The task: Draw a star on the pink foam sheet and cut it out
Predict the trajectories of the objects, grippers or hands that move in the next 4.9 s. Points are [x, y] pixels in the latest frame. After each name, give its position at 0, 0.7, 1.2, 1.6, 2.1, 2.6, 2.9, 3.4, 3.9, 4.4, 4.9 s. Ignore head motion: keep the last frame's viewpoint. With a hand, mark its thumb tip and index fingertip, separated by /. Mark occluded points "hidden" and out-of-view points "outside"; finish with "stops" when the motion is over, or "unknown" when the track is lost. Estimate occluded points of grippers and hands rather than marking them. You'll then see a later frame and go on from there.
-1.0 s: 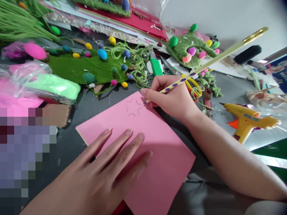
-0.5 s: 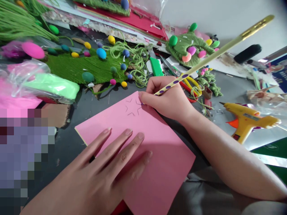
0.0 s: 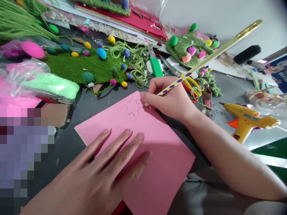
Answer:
yellow pencil with purple dots: [197, 67] [203, 73] [190, 76] [192, 74] [192, 72] [194, 71] [194, 71] [188, 90] [186, 90] [186, 90] [190, 80]
left hand: [129, 179]/[149, 156] [130, 180]/[150, 156] [129, 178]/[151, 155] [130, 181]/[149, 155] [122, 188]/[148, 157] [125, 187]/[148, 157] [128, 184]/[149, 155] [129, 191]/[150, 156] stops
right hand: [140, 96]/[152, 101] [137, 93]/[151, 103] [130, 104]/[145, 110] [130, 106]/[146, 110] [132, 107]/[148, 110] [137, 106]/[150, 110] [137, 106]/[150, 110] [125, 104]/[137, 108] [127, 103]/[139, 112] [126, 104]/[139, 112] [126, 80]/[144, 93]

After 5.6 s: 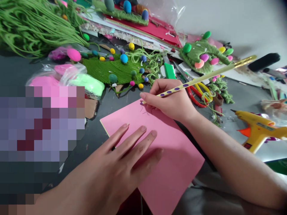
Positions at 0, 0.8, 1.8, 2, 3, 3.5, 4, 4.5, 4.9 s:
yellow pencil with purple dots: [196, 81] [212, 87] [212, 80] [205, 77] [202, 70] [205, 74] [200, 73] [200, 73] [205, 75]
pink foam sheet: [157, 146] [155, 149] [148, 153] stops
left hand: [138, 182]/[160, 152] [142, 186]/[159, 154] [133, 183]/[160, 159] [132, 187]/[159, 159] [133, 185]/[159, 159] [133, 185]/[160, 159] [132, 183]/[159, 160] [134, 186]/[159, 160] [135, 188]/[160, 159]
right hand: [137, 96]/[152, 102] [157, 73]/[155, 85] [154, 106]/[158, 105] [153, 91]/[160, 99] [145, 96]/[160, 101] [142, 95]/[159, 101] [143, 98]/[158, 104] [143, 100]/[158, 104] [145, 92]/[160, 97]

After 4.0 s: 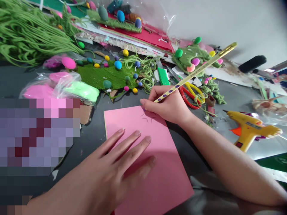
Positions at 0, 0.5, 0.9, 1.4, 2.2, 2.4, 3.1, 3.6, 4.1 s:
yellow pencil with purple dots: [188, 78] [188, 78] [192, 80] [189, 77] [188, 78] [190, 76] [193, 75] [192, 76] [199, 87]
left hand: [128, 187]/[155, 162] [131, 190]/[155, 162] [131, 192]/[155, 162] [135, 194]/[154, 160] [136, 178]/[155, 161] [137, 179]/[155, 161] [135, 183]/[154, 161] [134, 182]/[155, 161] [133, 185]/[153, 161]
right hand: [136, 102]/[151, 107] [137, 105]/[151, 108] [138, 96]/[153, 101] [139, 99]/[152, 104] [140, 98]/[152, 104] [141, 97]/[153, 104] [141, 97]/[153, 103] [143, 96]/[155, 103] [141, 97]/[154, 106]

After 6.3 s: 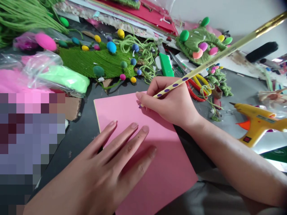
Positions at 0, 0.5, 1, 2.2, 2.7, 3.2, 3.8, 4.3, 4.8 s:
yellow pencil with purple dots: [205, 66] [205, 65] [204, 66] [204, 65] [203, 66] [203, 66] [215, 66] [211, 65] [212, 65]
right hand: [135, 96]/[149, 102] [136, 96]/[150, 102] [136, 92]/[150, 99] [135, 93]/[149, 99] [136, 95]/[150, 101] [138, 94]/[150, 102] [140, 101]/[158, 104] [143, 100]/[158, 106] [143, 100]/[159, 106]

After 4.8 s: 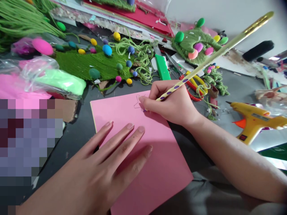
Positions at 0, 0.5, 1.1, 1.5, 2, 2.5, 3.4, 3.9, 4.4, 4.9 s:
yellow pencil with purple dots: [202, 66] [203, 65] [204, 64] [206, 64] [205, 66] [210, 64] [208, 64] [213, 60] [211, 56] [211, 59]
left hand: [128, 180]/[151, 150] [127, 181]/[150, 151] [128, 181]/[150, 151] [127, 182]/[150, 150] [128, 184]/[151, 149] [126, 187]/[151, 151] [129, 181]/[151, 150] [125, 179]/[149, 150] [125, 179]/[151, 150] [127, 181]/[149, 151]
right hand: [138, 101]/[153, 107] [139, 102]/[154, 107] [141, 100]/[155, 107] [143, 100]/[157, 106] [141, 99]/[156, 106] [144, 97]/[158, 105] [142, 98]/[157, 105] [146, 90]/[164, 95] [148, 95]/[162, 99] [146, 94]/[163, 98]

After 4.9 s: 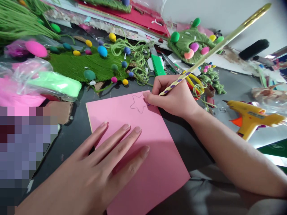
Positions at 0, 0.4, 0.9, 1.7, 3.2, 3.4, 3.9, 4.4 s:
right hand: [142, 95]/[159, 98] [145, 95]/[157, 101] [146, 91]/[160, 97] [147, 94]/[158, 99] [145, 94]/[157, 96] [143, 95]/[158, 97] [141, 82]/[154, 91] [145, 86]/[155, 92]

